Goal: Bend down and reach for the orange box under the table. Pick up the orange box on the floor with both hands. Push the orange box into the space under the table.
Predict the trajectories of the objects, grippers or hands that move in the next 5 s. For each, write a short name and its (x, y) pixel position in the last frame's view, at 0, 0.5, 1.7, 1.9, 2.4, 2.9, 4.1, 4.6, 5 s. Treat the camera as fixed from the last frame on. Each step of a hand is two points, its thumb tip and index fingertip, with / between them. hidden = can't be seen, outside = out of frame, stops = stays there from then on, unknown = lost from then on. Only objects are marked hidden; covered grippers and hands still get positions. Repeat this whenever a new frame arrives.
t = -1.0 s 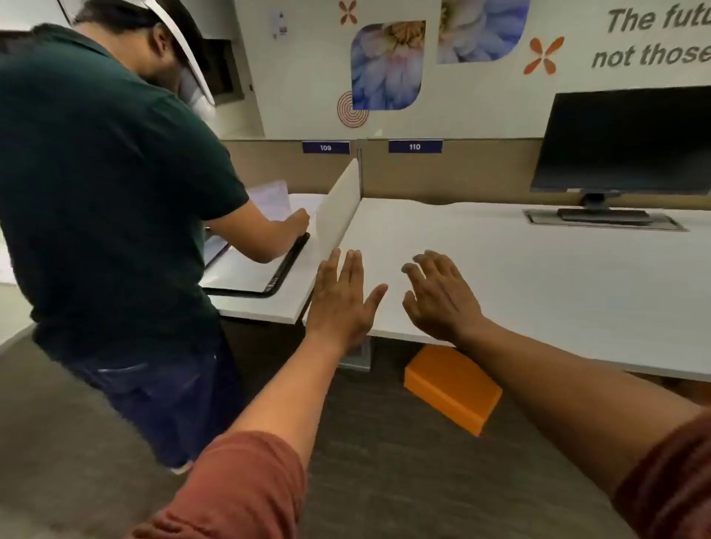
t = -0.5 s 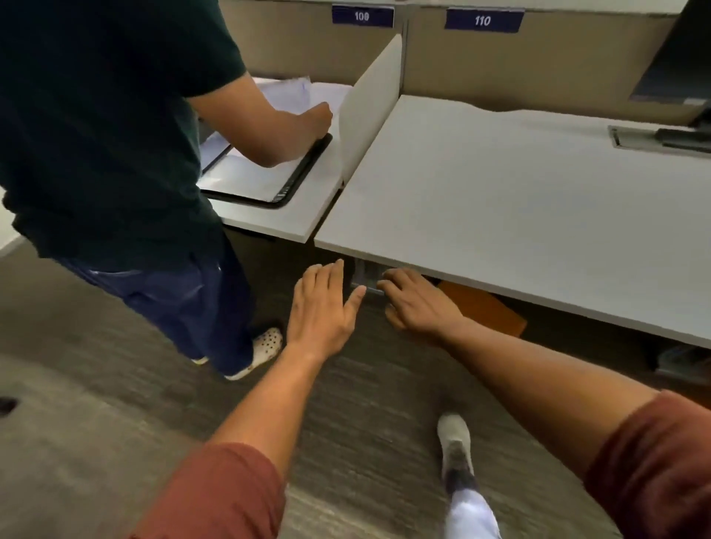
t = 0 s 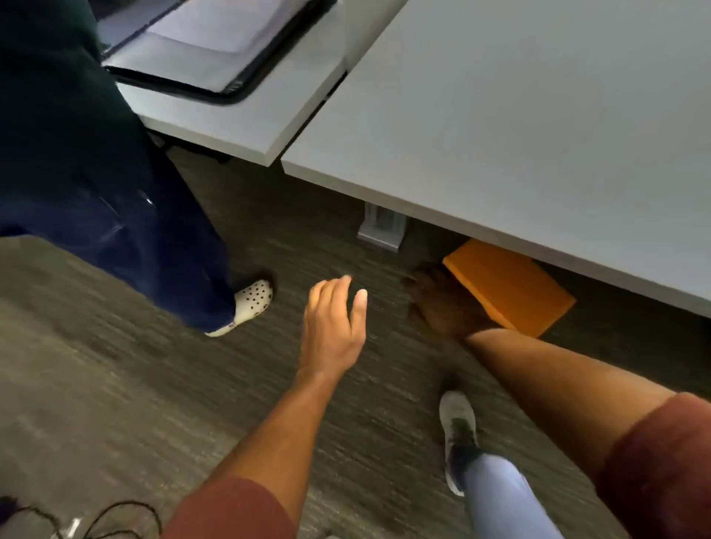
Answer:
orange box: (509, 287) (509, 287) (509, 287) (502, 290) (500, 285) (482, 280) (457, 268) (449, 264) (445, 263)
left hand: (362, 292)/(350, 283) (397, 302)/(388, 285) (487, 302)/(469, 291) (494, 311)/(473, 300) (506, 315)/(491, 316) (470, 299)/(466, 299) (433, 289)/(425, 293) (411, 277)/(410, 280) (398, 273)/(399, 280)
right hand: (415, 313)/(414, 290) (438, 305)/(436, 288) (523, 295)/(530, 280) (535, 290)/(544, 277) (539, 288)/(552, 291) (524, 284)/(530, 285) (487, 282)/(485, 284) (468, 288)/(469, 278) (458, 287)/(464, 274)

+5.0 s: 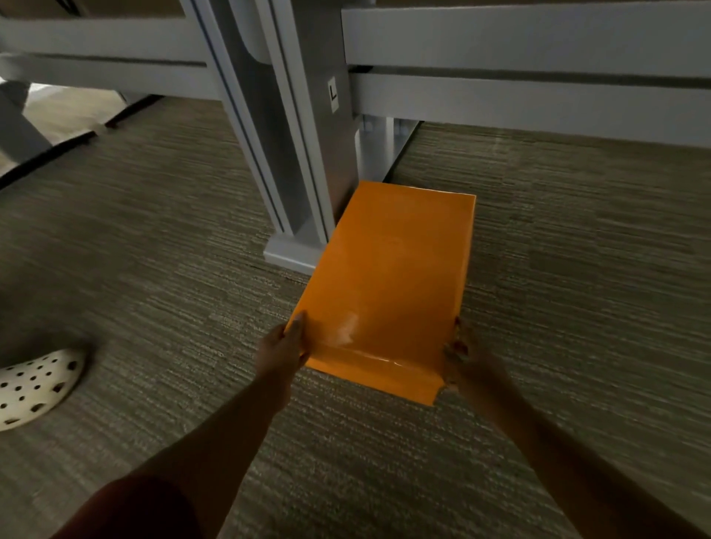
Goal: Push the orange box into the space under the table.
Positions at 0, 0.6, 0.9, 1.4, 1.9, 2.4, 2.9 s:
orange box: (393, 280) (381, 275) (385, 275) (386, 271) (382, 275) stops
left hand: (302, 316)/(308, 331) (317, 309)/(317, 327) (317, 303)/(321, 318) (308, 287)/(274, 277) (298, 295)/(293, 304) (302, 314)/(290, 315) (301, 308)/(301, 317)
right hand: (440, 341)/(451, 309) (426, 302)/(450, 278) (428, 302)/(445, 265) (428, 288)/(440, 272) (407, 310)/(438, 282) (408, 328)/(435, 294) (406, 321)/(437, 289)

